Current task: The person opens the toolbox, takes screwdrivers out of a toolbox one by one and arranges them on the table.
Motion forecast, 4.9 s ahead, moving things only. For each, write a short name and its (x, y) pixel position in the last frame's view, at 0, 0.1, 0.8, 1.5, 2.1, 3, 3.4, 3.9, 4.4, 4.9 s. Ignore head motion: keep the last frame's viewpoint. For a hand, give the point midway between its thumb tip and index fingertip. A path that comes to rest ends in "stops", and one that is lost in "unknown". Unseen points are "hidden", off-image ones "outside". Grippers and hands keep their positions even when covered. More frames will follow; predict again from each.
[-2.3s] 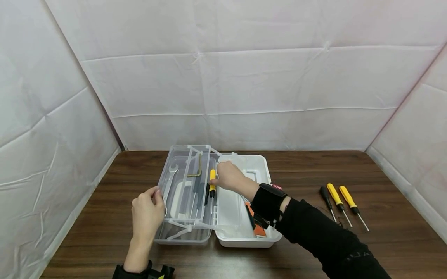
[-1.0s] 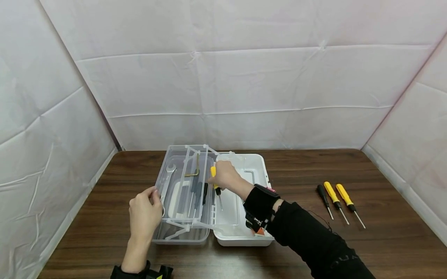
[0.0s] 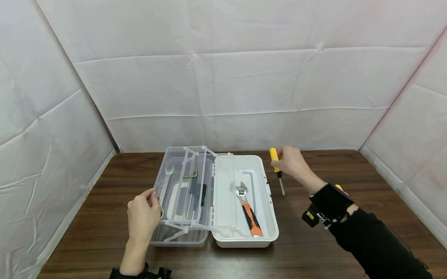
yellow-handled screwdriver: (277, 169) (283, 171) (313, 193) (313, 201) stops
right hand: (276, 160) (282, 161) (309, 182) (309, 191) (301, 183) (267, 195) (267, 195) (267, 195) (272, 196) unknown

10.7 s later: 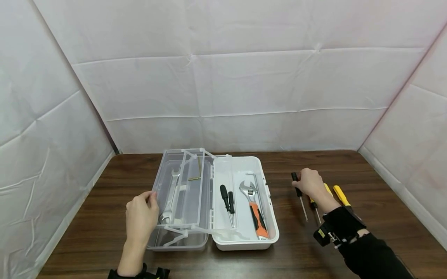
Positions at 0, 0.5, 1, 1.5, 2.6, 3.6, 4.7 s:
long black screwdriver: (299, 195) (300, 200) (300, 200) (297, 205) stops
medium dark-handled screwdriver: (226, 204) (226, 204) (226, 204) (226, 204) (226, 204) (222, 205) (223, 190)
right hand: (296, 182) (295, 188) (296, 187) (298, 183) (230, 188) (222, 196) (224, 184)

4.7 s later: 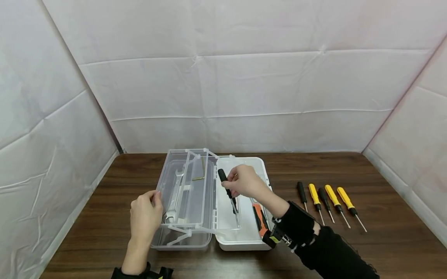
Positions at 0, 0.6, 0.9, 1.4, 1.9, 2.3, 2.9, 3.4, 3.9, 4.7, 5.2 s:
medium dark-handled screwdriver: (228, 190) (271, 182) (285, 193) (294, 204) stops
small black screwdriver: (235, 212) (235, 212) (235, 212) (235, 212) (235, 212) (235, 212) (235, 212) (235, 212) (236, 218) (232, 208) (229, 202)
right hand: (228, 184) (269, 175) (282, 187) (291, 198) (294, 195) (294, 195) (271, 188) (238, 193) (232, 201) stops

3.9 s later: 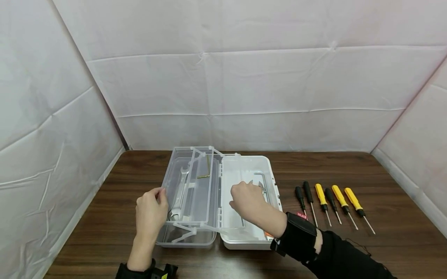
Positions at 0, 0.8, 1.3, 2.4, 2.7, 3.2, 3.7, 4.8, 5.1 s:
small black screwdriver: (242, 217) (238, 207) (234, 201) (292, 195) (294, 200) (295, 204) (297, 211) stops
right hand: (237, 200) (238, 198) (236, 198) (291, 189) (292, 195) (293, 195) (289, 192) (275, 194) (274, 194)

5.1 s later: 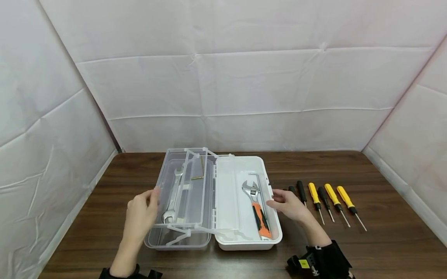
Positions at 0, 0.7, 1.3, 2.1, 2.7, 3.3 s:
white toolbox with clear lid: (215, 201) (215, 201) (215, 201) (219, 198) (230, 195) (235, 191)
left hand: (162, 189) (156, 219) (157, 228) (156, 204) (200, 189) (247, 192)
right hand: (268, 194) (268, 194) (268, 194) (268, 194) (271, 187) (277, 180)

